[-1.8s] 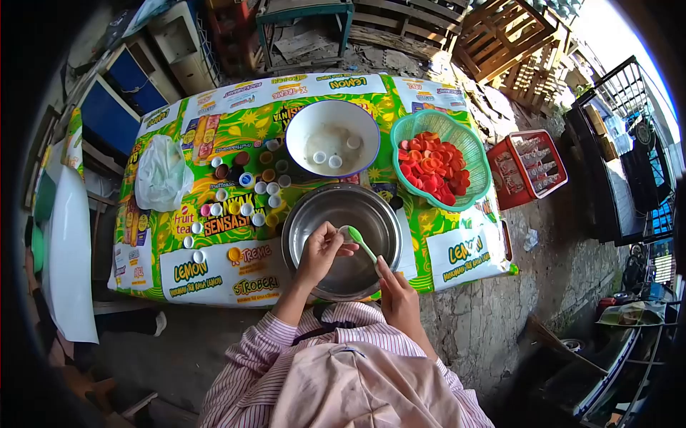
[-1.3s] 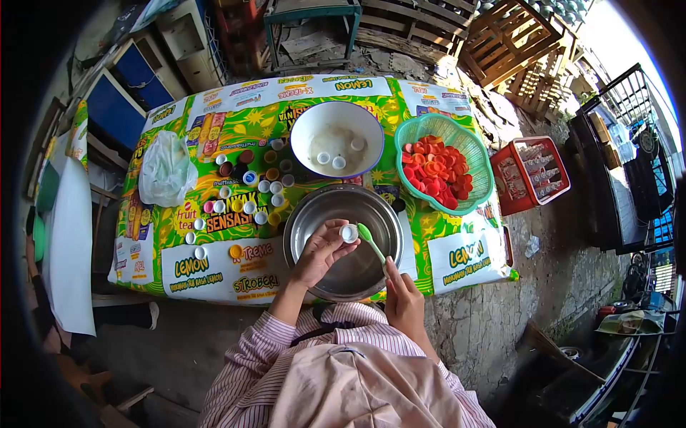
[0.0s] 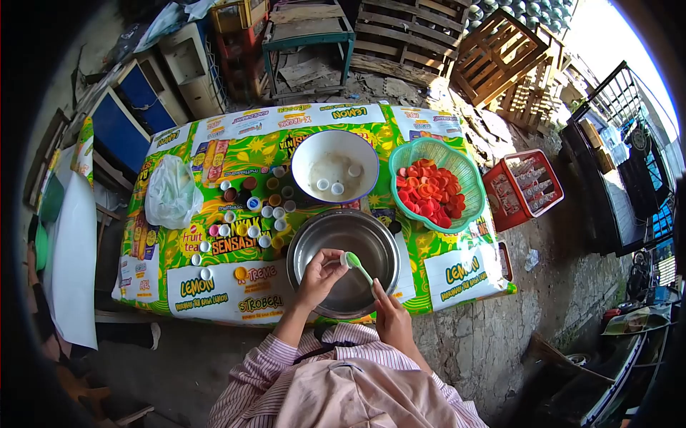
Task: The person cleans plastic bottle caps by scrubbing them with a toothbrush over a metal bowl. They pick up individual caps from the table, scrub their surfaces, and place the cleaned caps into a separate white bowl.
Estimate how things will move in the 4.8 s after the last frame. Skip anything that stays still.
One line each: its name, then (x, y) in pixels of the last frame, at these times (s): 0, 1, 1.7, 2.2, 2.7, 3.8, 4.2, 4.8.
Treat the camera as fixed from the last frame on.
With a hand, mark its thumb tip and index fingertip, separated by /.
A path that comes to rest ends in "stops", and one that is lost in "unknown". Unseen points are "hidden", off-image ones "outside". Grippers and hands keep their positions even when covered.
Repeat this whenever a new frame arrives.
green and white toothbrush: (362, 272) (383, 281) (370, 285) (337, 270) (363, 262) (403, 272) (403, 272) (360, 271)
white bottle cap: (346, 259) (341, 253) (332, 188) stops
white bottle cap: (206, 274) (206, 274) (206, 274) (206, 274) (240, 255) (338, 253) (337, 254) (341, 259)
left hand: (345, 267)/(342, 254) (342, 259)/(346, 241) (219, 241)/(213, 230) (213, 281)/(198, 268) (243, 263)/(233, 248) (334, 261)/(340, 219) (335, 261)/(338, 219) (343, 267)/(312, 220)
right hand: (377, 305)/(376, 281) (393, 310)/(398, 290) (381, 314)/(384, 294) (350, 298)/(347, 278) (373, 292)/(374, 271) (414, 300)/(415, 282) (412, 299)/(415, 281) (379, 302)/(374, 276)

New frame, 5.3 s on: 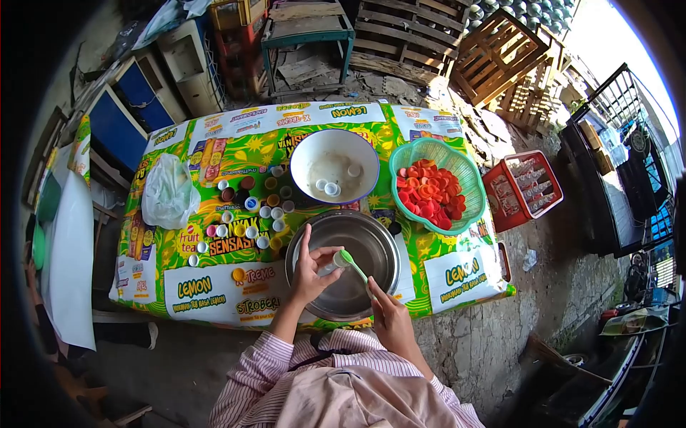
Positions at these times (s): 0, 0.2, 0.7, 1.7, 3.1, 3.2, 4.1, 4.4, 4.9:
left hand: (340, 270)/(307, 224) (339, 266)/(319, 224) (335, 263)/(341, 245) (327, 250)/(341, 261) (338, 249)/(346, 235) (340, 251)/(346, 237) (333, 252)/(339, 236) (334, 253)/(338, 236) (332, 255)/(330, 230)

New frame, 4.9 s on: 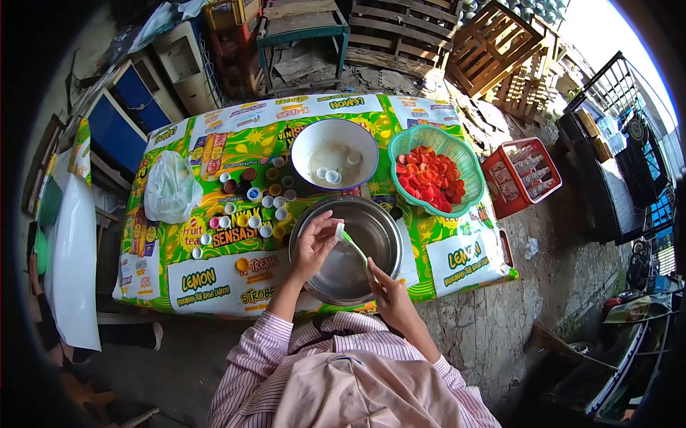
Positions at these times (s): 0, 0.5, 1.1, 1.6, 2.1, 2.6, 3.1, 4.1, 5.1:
green and white toothbrush: (359, 251) (365, 238) (369, 246) (361, 256) (370, 258) (369, 255) (364, 254) (356, 259) (363, 249)
white bottle cap: (340, 231) (348, 239) (347, 244) (344, 245) (348, 245) (347, 242) (341, 249) stops
left hand: (335, 238)/(332, 214) (344, 244)/(334, 213) (350, 253)/(326, 208) (348, 254)/(321, 204) (350, 255)/(329, 208) (336, 238)/(351, 231) (331, 237)/(350, 245) (328, 233)/(342, 253) (337, 231)/(339, 261)
right hand: (374, 287)/(369, 259) (380, 275)/(377, 249) (383, 280)/(382, 255) (379, 290)/(374, 263) (386, 291)/(382, 267) (388, 290)/(384, 265) (391, 287)/(382, 260) (384, 289)/(375, 263) (388, 284)/(379, 256)

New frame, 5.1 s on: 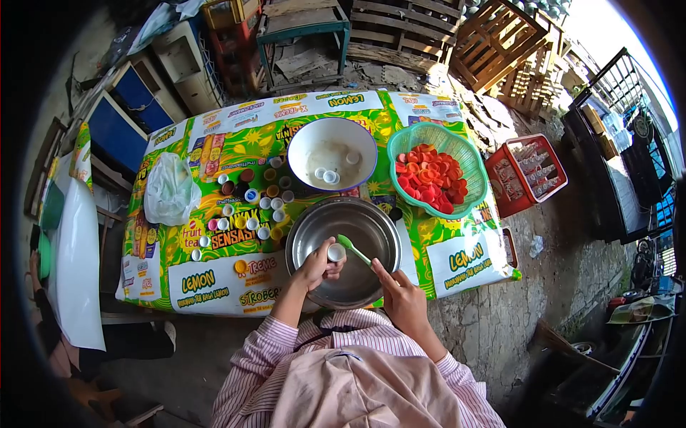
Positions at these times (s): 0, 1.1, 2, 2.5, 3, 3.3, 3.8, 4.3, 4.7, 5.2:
green and white toothbrush: (359, 254) (383, 256) (381, 266) (382, 267) (387, 267) (367, 264) (327, 265) (378, 249) (400, 256) (406, 258)
white bottle cap: (336, 253) (340, 250) (333, 255) (338, 262) (331, 166) (339, 167) stops
white bottle cap: (196, 255) (196, 255) (196, 255) (196, 255) (196, 255) (196, 255) (197, 255) (282, 241) (352, 246) (344, 246)
left hand: (334, 235)/(335, 265) (338, 258)/(340, 243) (334, 264)/(325, 239) (339, 271)/(339, 255) (341, 183)/(328, 155) (227, 240)/(215, 229) (202, 259)/(192, 249) (282, 252)/(275, 232) (349, 254)/(354, 240) (343, 257)/(352, 238)
right hand: (385, 288)/(375, 261) (401, 289)/(397, 265) (392, 299)/(397, 275) (393, 297)/(398, 276) (397, 300)/(401, 280) (382, 295)/(381, 274) (343, 292)/(340, 271) (387, 282)/(389, 261) (411, 287)/(412, 267) (420, 287)/(422, 268)

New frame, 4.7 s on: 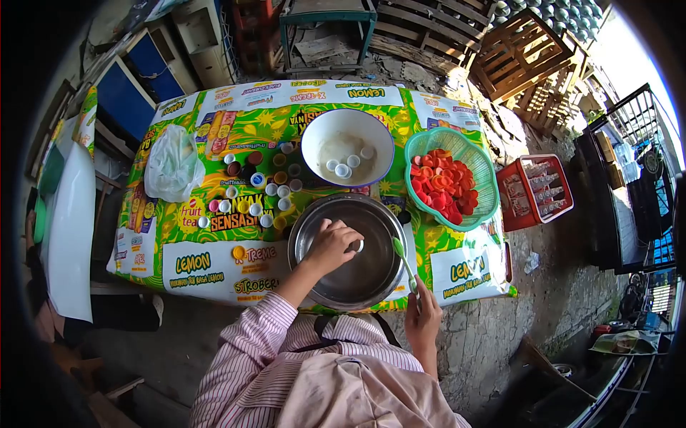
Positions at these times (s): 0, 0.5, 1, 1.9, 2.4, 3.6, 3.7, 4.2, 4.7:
green and white toothbrush: (406, 263) (413, 266) (367, 263) (365, 255) (363, 257) (378, 252) (381, 251) (369, 257) (364, 259)
left hand: (354, 253)/(360, 240) (346, 256)/(358, 237) (349, 257)/(326, 203) (343, 247)/(323, 197) (335, 239)/(350, 230) stops
right hand: (413, 295)/(418, 276) (422, 297)/(427, 279) (384, 296)/(384, 275) (381, 291)/(382, 268) (380, 290)/(383, 267) (386, 290)/(389, 268) (389, 291)/(393, 268) (383, 293)/(384, 267) (378, 295)/(378, 269)

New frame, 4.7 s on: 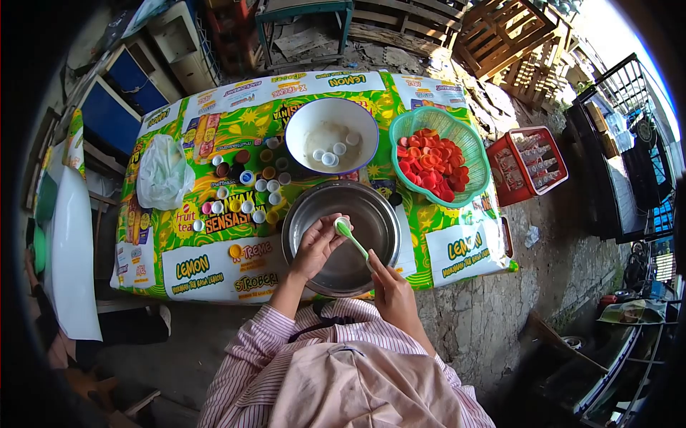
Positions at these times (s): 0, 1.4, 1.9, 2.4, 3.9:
green and white toothbrush: (357, 244) (361, 243) (360, 247) (370, 239) (366, 248)
left hand: (331, 228)/(341, 215) (330, 230)/(345, 221) (335, 228)/(342, 232) (352, 246)/(340, 210) (344, 244)/(310, 193)
right hand: (375, 279)/(371, 253) (380, 276)/(375, 251) (379, 279)/(373, 255) (386, 274)/(384, 247) (382, 281)/(381, 255)

